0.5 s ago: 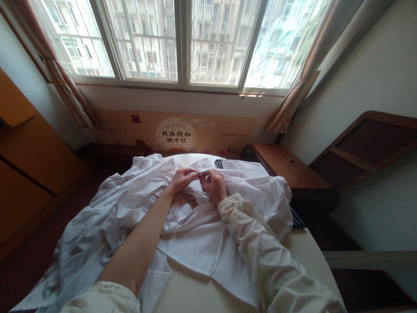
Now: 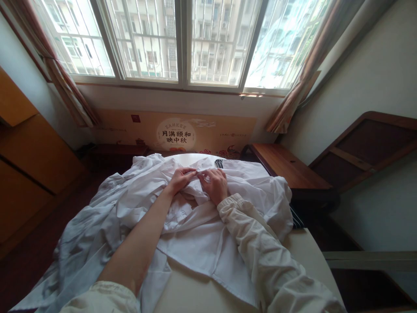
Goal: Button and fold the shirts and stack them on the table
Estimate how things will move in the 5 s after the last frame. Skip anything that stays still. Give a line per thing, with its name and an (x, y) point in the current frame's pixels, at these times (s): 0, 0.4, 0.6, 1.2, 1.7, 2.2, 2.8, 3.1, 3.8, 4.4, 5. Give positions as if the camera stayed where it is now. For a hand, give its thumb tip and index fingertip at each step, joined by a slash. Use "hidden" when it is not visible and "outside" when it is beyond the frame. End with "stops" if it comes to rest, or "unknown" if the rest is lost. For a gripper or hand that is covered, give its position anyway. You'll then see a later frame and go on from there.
left hand: (197, 173)/(198, 171) (197, 174)/(198, 173) (198, 175)/(198, 172) (197, 176)/(199, 175) (198, 173)/(198, 176) (199, 174)/(199, 176) (199, 174)/(198, 177) (200, 173)/(196, 172) (196, 170)/(194, 166) (197, 172)/(195, 174) (200, 182)/(193, 180)
right hand: (199, 176)/(201, 176) (199, 176)/(199, 177) (200, 176)/(200, 176) (201, 176)/(199, 177) (200, 176)/(199, 174) (201, 176)/(199, 174) (201, 177)/(199, 176) (202, 177)/(200, 176) (202, 177)/(200, 176) (207, 171)/(207, 172) (214, 175)/(213, 177)

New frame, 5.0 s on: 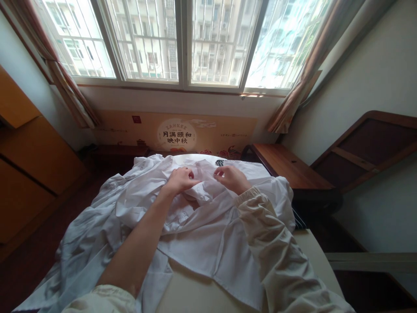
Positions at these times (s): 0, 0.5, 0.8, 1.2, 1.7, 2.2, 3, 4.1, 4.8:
left hand: (201, 183)/(194, 181) (201, 180)/(198, 181) (205, 172)/(202, 174) (204, 175)/(202, 175) (201, 176)/(200, 176) stops
right hand: (216, 176)/(214, 177) (208, 175)/(207, 176) (207, 172)/(205, 170) (204, 177)/(201, 173) (202, 180)/(205, 182) (203, 176)/(204, 178) stops

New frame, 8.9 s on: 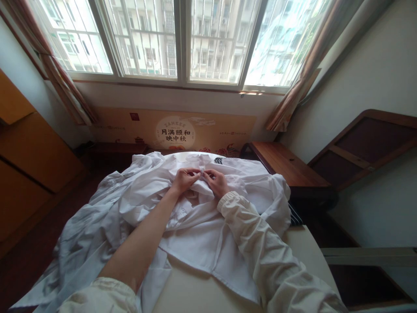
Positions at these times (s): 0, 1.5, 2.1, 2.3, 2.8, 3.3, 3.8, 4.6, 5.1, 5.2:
left hand: (201, 175)/(201, 173) (198, 163)/(195, 164) (205, 170)/(194, 178) (207, 188)/(196, 190) (205, 171)/(196, 179) (208, 168)/(205, 170) (207, 173)/(202, 175) stops
right hand: (202, 173)/(202, 174) (208, 182)/(210, 183) (210, 176)/(216, 178) (208, 179)/(218, 181) (211, 184)/(216, 185) (206, 165)/(209, 170) (206, 173)/(209, 175) (204, 171)/(204, 173) (209, 172)/(205, 173) (207, 172)/(205, 173)

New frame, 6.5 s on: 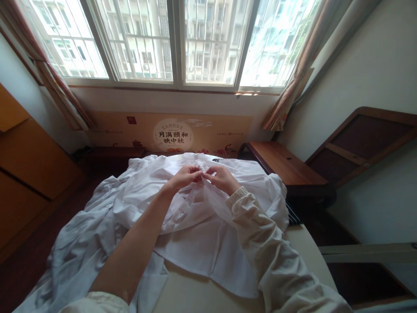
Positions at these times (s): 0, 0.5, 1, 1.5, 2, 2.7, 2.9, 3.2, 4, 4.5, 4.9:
left hand: (206, 174)/(204, 176) (206, 175)/(204, 175) (205, 174)/(203, 174) (204, 173)/(203, 174) (204, 174)/(202, 175) (201, 189)/(194, 189) (202, 194)/(197, 193) (198, 176)/(190, 183) (197, 174)/(192, 181) (199, 184)/(193, 187) (195, 187)/(192, 190)
right hand: (202, 174)/(205, 177) (205, 174)/(205, 176) (206, 173)/(205, 175) (204, 173)/(204, 176) (202, 174)/(204, 177) (210, 191)/(215, 190) (209, 193)/(211, 191) (201, 173)/(205, 175) (197, 185)/(202, 183) (197, 186)/(204, 187) (201, 191)/(203, 190)

